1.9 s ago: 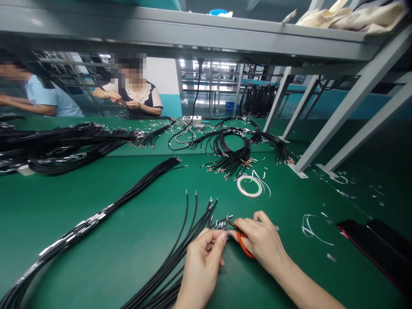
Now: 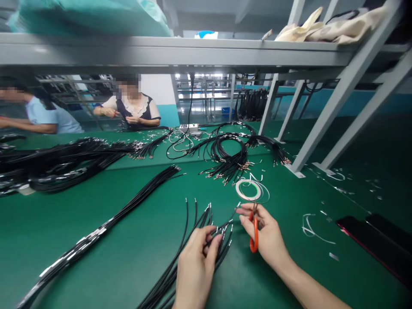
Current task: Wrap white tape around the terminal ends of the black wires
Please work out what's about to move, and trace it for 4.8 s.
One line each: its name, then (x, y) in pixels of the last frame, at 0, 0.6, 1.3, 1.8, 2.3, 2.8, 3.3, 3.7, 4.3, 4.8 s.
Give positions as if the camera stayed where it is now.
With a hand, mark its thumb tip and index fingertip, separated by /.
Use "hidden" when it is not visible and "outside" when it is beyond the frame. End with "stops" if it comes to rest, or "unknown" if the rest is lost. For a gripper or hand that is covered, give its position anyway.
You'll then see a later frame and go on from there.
orange-handled scissors: (254, 228) (260, 233) (258, 233) (256, 238) (251, 239) (211, 224) (218, 215) (216, 219) (213, 221) (217, 218)
black wire with terminal: (228, 221) (232, 230) (234, 233) (232, 236) (224, 234) (201, 224) stops
left hand: (217, 238)/(218, 234) (232, 241)/(233, 248) (234, 243)/(238, 246) (235, 245)/(236, 241) (225, 244)/(229, 237) (203, 228)/(209, 232) (204, 226)/(207, 226) (206, 227)/(203, 229) (208, 228)/(207, 232) (204, 226)/(207, 231)
right hand: (243, 216)/(244, 207) (246, 220)/(246, 211) (241, 225)/(245, 213) (239, 229)/(242, 216) (234, 230)/(238, 218) (203, 219)/(207, 209) (201, 211)/(208, 200) (198, 218)/(206, 204) (206, 212)/(205, 206) (212, 217)/(212, 214)

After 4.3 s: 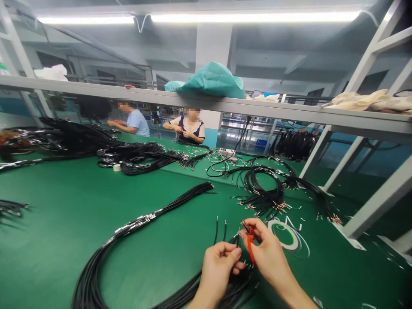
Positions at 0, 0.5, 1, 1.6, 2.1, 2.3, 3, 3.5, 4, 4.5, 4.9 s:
orange-handled scissors: (250, 244) (249, 244) (251, 246) (248, 249) (251, 246) (266, 237) (289, 280) (294, 280) (300, 279) (307, 279) (307, 279)
left hand: (244, 248)/(239, 253) (241, 245)/(240, 252) (241, 244)/(240, 251) (237, 241)/(239, 244) (238, 242)/(239, 245) (248, 255)/(249, 261) (219, 250)/(220, 249) (224, 246)/(226, 247) (237, 265)/(238, 266) (244, 275)/(245, 280) (247, 277)/(249, 280)
right hand: (244, 232)/(243, 226) (245, 241)/(245, 238) (246, 239)/(248, 241) (243, 239)/(245, 238) (246, 234)/(248, 237) (260, 234)/(261, 232) (290, 259)/(283, 257) (278, 252)/(270, 237) (273, 253)/(270, 255) (258, 268)/(250, 262) (262, 280)/(260, 283)

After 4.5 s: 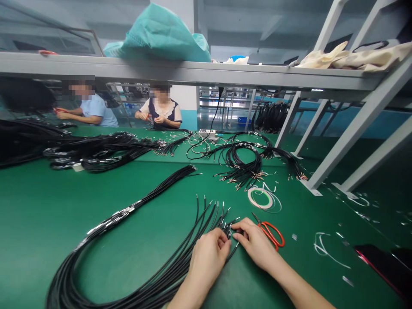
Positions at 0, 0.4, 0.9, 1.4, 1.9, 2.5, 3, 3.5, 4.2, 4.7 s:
black wire with terminal: (232, 252) (234, 253) (234, 233) (234, 233) (233, 232) (235, 233) (234, 231) (233, 235) (216, 222) (209, 220)
left hand: (226, 241)/(226, 244) (227, 242)/(230, 243) (236, 240)/(233, 246) (235, 239)/(232, 247) (234, 237)/(235, 245) (234, 236)/(236, 248) (236, 236)/(233, 245) (238, 239)/(231, 243) (226, 221)/(232, 224) (224, 220)/(224, 222)
right hand: (238, 232)/(231, 229) (240, 241)/(240, 243) (242, 219)/(237, 224) (233, 236)/(231, 232) (238, 223)/(236, 229) (239, 232)/(238, 227) (237, 229)/(234, 226) (258, 197)/(259, 201) (237, 247)/(236, 252) (236, 245)/(232, 251)

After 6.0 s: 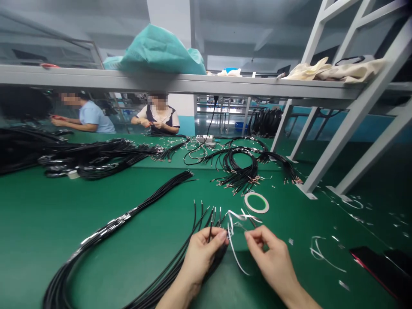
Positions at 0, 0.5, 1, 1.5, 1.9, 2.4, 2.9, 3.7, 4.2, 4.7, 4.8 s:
black wire with terminal: (210, 232) (208, 237) (216, 233) (218, 236) (219, 239) (220, 241) (216, 235) (217, 237) (217, 234) (216, 241) (217, 241)
left hand: (227, 234)/(227, 234) (216, 222)/(228, 231) (230, 236)/(232, 242) (233, 240)/(235, 244) (234, 242)/(235, 247) (235, 246)/(236, 246) (232, 243)/(227, 234) (232, 241)/(234, 238) (229, 238)/(233, 239) (231, 241)/(232, 242) (231, 242)/(232, 244)
right hand: (249, 235)/(250, 243) (248, 242)/(245, 244) (247, 230)/(235, 236) (249, 227)/(245, 235) (274, 212)/(269, 216) (256, 230)/(250, 217) (237, 240)/(234, 247) (236, 245)/(234, 241) (236, 244)/(228, 237) stops

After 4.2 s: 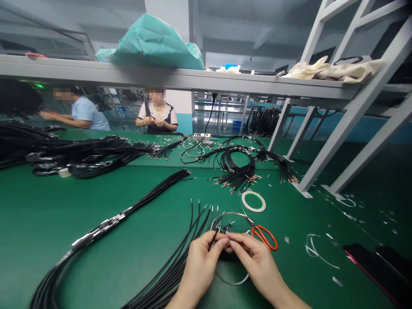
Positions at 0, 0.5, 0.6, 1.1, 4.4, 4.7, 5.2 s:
black wire with terminal: (216, 233) (215, 240) (215, 241) (211, 235) (222, 248) (228, 245) (230, 250)
left hand: (228, 238)/(232, 239) (230, 241)/(231, 241) (230, 241)/(231, 244) (229, 240)/(228, 245) (227, 252)/(227, 256) (234, 250)/(225, 250) (233, 248)/(226, 254)
right hand: (235, 244)/(227, 236) (235, 244)/(229, 235) (236, 245)/(228, 237) (234, 255)/(225, 237) (240, 240)/(237, 238) (238, 227)/(236, 230) (233, 236)/(234, 230)

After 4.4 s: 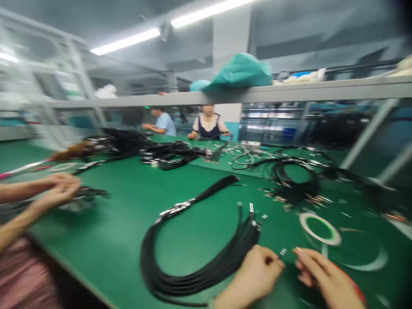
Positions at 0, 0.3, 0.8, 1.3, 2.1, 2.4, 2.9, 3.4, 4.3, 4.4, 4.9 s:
black wire with terminal: (278, 259) (287, 259) (289, 264) (283, 245) (287, 250) stops
left hand: (284, 265)/(284, 270) (295, 266)/(281, 262) (295, 264)/(284, 267) (291, 251)/(280, 250) (284, 254)/(285, 250) (284, 255)/(287, 250) (286, 257)/(295, 255) (285, 256)/(291, 258) (289, 254)/(291, 251) (291, 255)/(291, 251) (296, 255)/(292, 251)
right hand: (303, 259)/(297, 256) (302, 243)/(297, 247) (296, 250)/(294, 245) (308, 246)/(300, 246) (296, 254)/(284, 253) (295, 252)/(285, 255) (296, 251)/(288, 258) (297, 251)/(289, 259) (297, 251)/(285, 253) (297, 252)/(285, 254) (298, 252)/(286, 257)

